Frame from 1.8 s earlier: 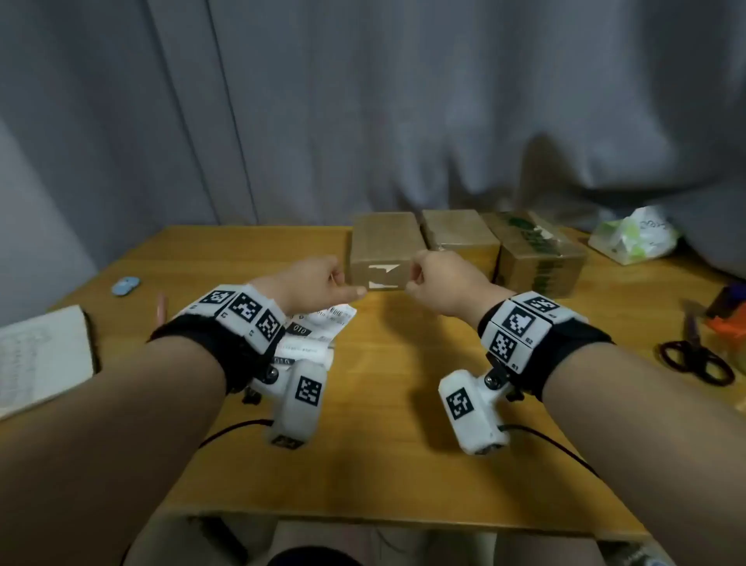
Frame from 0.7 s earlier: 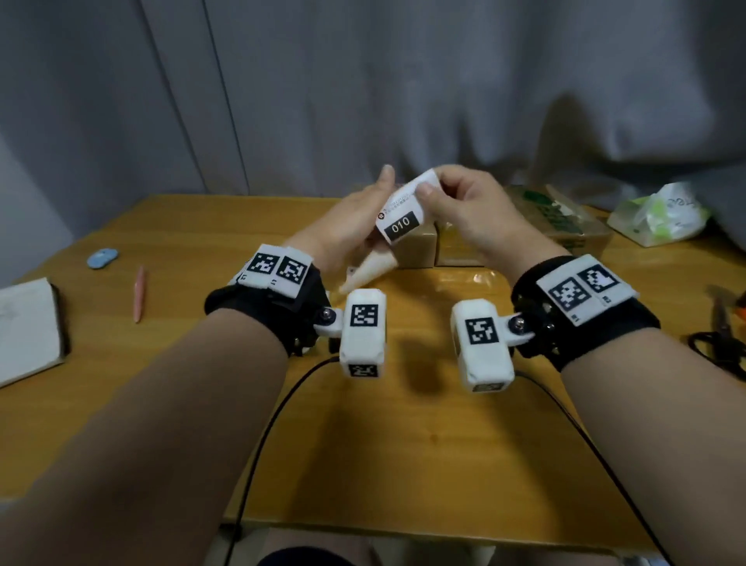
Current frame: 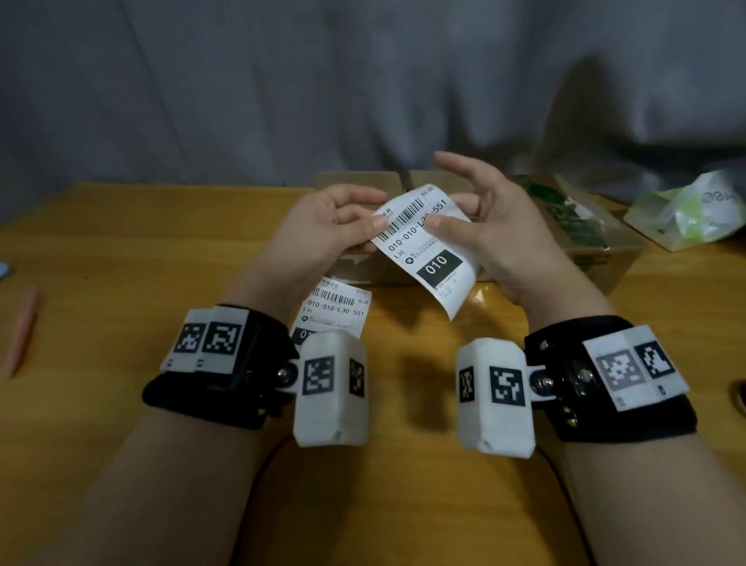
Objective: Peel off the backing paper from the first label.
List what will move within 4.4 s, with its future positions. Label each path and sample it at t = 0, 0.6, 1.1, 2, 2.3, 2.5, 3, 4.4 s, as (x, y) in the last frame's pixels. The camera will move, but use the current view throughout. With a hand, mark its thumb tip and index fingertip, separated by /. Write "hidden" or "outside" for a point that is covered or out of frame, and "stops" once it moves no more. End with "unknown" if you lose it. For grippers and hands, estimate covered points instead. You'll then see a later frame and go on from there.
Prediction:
white shipping label: (425, 246) (425, 225) (407, 233) (396, 226) (394, 232) (398, 235) (404, 230) (413, 218)
left hand: (389, 221)/(390, 201) (394, 211)/(397, 222) (392, 199)/(409, 205) (397, 185)/(403, 195) (405, 191)/(407, 197) (402, 195)/(408, 204) (410, 185)/(414, 190) (393, 217)/(395, 222)
right hand: (423, 221)/(432, 158) (429, 206)/(448, 155) (405, 208)/(402, 190) (415, 201)/(404, 189) (403, 203)/(404, 193) (402, 207)/(403, 197) (413, 196)/(406, 188) (441, 182)/(431, 185)

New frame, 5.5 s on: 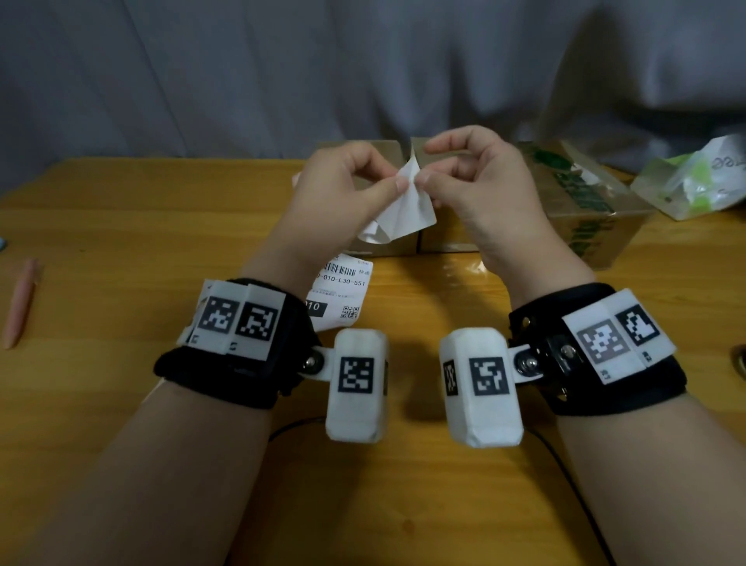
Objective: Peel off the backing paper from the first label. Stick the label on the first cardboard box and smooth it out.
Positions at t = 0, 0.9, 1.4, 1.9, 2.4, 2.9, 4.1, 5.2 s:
white shipping label: (404, 208) (433, 147) (428, 171) (454, 162) (398, 204) (456, 186) (393, 183) (432, 205)
white backing paper: hidden (344, 148) (305, 193) (281, 178) (295, 333) stops
brown cardboard box with torn white sticker: (371, 204) (371, 204) (371, 204) (371, 204) (371, 204) (371, 204) (371, 204) (395, 248)
left hand: (415, 174)/(404, 181) (303, 131)/(303, 136) (243, 187)/(241, 195) (265, 204)/(265, 211) (311, 311)/(270, 288) (423, 220)/(423, 222) (354, 286)/(315, 172) (387, 242)/(372, 237)
right hand: (415, 175)/(427, 150) (474, 144)/(486, 113) (530, 130)/(484, 113) (568, 139)/(509, 126) (482, 189)/(444, 152) (476, 175)/(458, 165) (412, 167)/(441, 113) (441, 174)/(479, 123)

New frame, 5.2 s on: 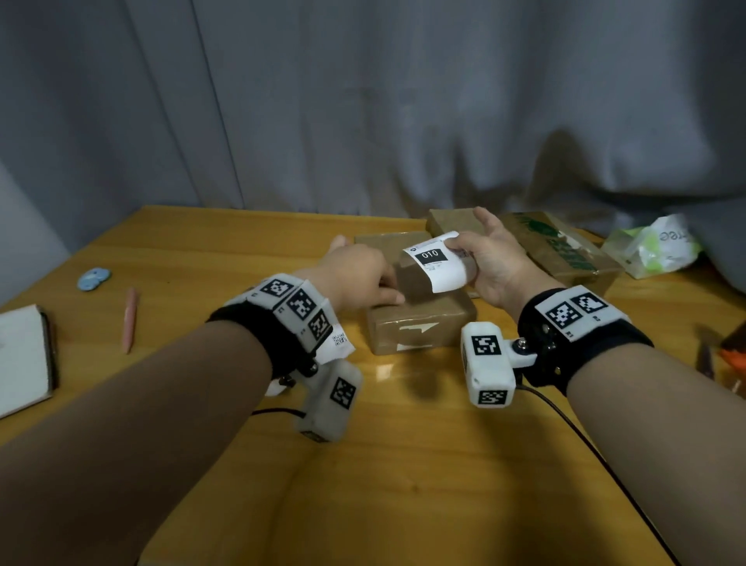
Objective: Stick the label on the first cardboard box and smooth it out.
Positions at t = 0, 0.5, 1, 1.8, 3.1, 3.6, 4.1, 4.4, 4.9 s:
white shipping label: (438, 264) (436, 261) (417, 254) (414, 277) stops
left hand: (405, 290)/(393, 285) (388, 290)/(383, 272) (394, 238)/(386, 229) (395, 274)/(382, 246) (397, 269)/(377, 241) (398, 268)/(377, 241) (400, 269)/(401, 264) (391, 269)/(391, 270) (399, 272)/(388, 277)
right hand: (445, 244)/(473, 207) (447, 243)/(480, 195) (428, 246)/(447, 201) (424, 274)/(420, 261) (419, 268)/(422, 255) (412, 269)/(422, 256) (418, 272)/(414, 272) (432, 275)/(423, 273) (402, 278)/(417, 288)

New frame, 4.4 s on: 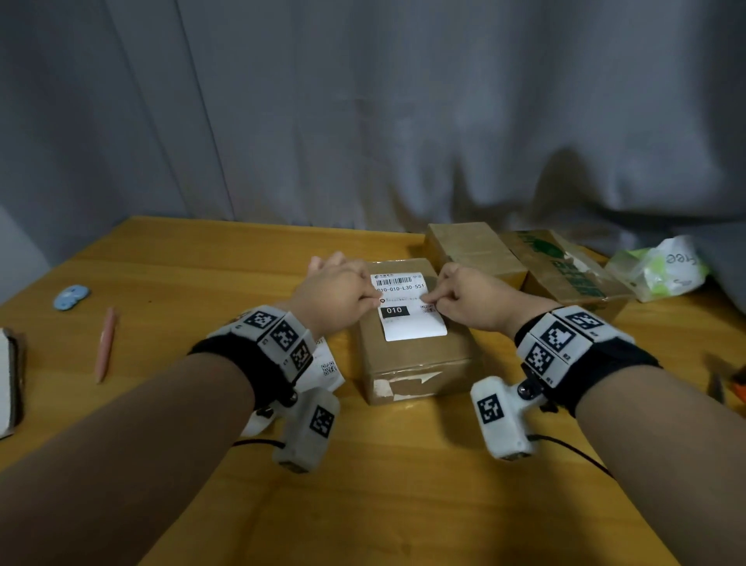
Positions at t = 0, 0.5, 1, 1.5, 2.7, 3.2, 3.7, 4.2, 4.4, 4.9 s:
left hand: (384, 294)/(385, 293) (393, 296)/(381, 301) (383, 299)/(380, 299) (405, 304)/(405, 298) (422, 313)/(423, 281) (392, 278)/(382, 255) (359, 271)/(362, 259) (357, 273)/(358, 261) (356, 273)/(359, 260) (380, 295)/(396, 271)
right hand: (428, 300)/(418, 296) (396, 303)/(412, 314) (383, 317)/(406, 316) (407, 303)/(409, 301) (435, 280)/(425, 286) (418, 283)/(410, 290) (366, 299)/(368, 272) (359, 297)/(363, 270) (374, 288)/(380, 263) (403, 307)/(406, 280)

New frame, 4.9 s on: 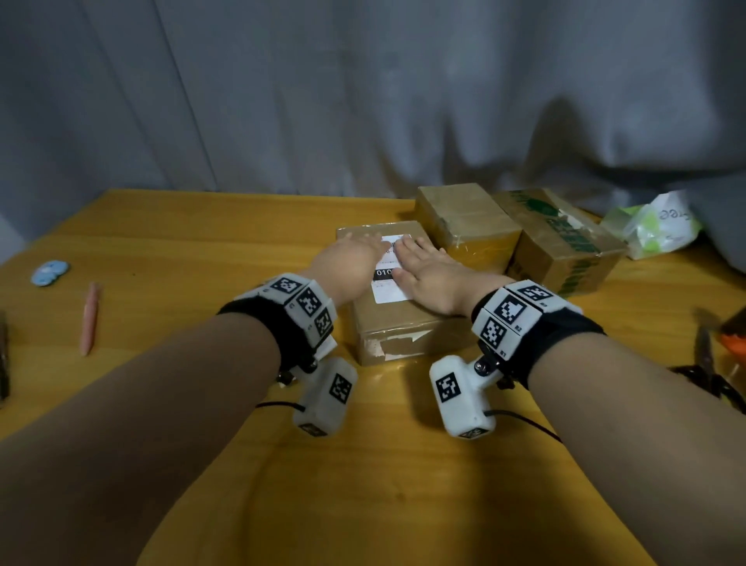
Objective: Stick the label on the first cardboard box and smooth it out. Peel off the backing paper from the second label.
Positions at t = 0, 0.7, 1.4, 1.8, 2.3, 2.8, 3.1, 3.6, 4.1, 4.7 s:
white shipping label: (325, 345) (325, 345) (325, 345) (325, 345) (325, 345) (325, 345) (325, 345) (304, 304) (267, 289) (413, 292)
brown cardboard box with torn white sticker: (399, 294) (401, 292) (393, 287) (373, 240) (366, 233) stops
left hand: (370, 258)/(387, 234) (396, 266)/(374, 238) (409, 330)/(396, 273) (373, 271)/(353, 255) (340, 240)/(328, 238) (296, 286)/(285, 253) (281, 290)/(275, 296) (304, 254)/(298, 259) (244, 219)/(241, 226) (397, 214)/(383, 222)
right hand: (394, 269)/(397, 243) (415, 278)/(408, 263) (398, 300)/(402, 265) (396, 265)/(391, 250) (390, 250)/(388, 243) (373, 282)/(370, 283) (360, 298)/(360, 298) (361, 280)/(366, 271) (332, 311)/(345, 294) (433, 198)/(416, 214)

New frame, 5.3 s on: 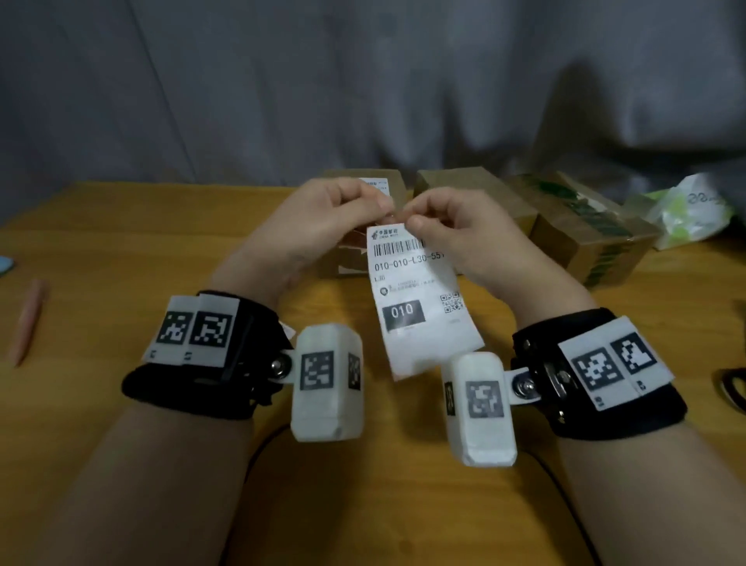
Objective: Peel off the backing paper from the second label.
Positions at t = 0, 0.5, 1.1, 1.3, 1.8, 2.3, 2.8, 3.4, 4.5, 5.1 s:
white shipping label: (417, 296) (429, 281) (429, 273) (425, 239) (406, 255) (406, 254) (405, 256) (403, 259) (400, 213) (418, 198)
left hand: (395, 205)/(396, 217) (401, 229)/(398, 233) (395, 235)/(396, 247) (385, 210)/(394, 222) (390, 218)/(397, 228) (390, 222)/(402, 229) (392, 220)/(403, 229) (397, 223)/(405, 231) (373, 212)/(383, 219) (404, 215)/(411, 223)
right hand: (402, 220)/(396, 218) (414, 215)/(409, 221) (404, 220)/(409, 213) (407, 204)/(411, 205) (394, 222)/(391, 216) (402, 223)/(394, 220) (406, 222)/(398, 218) (400, 222)/(398, 222) (425, 200)/(417, 210) (421, 196)/(416, 205)

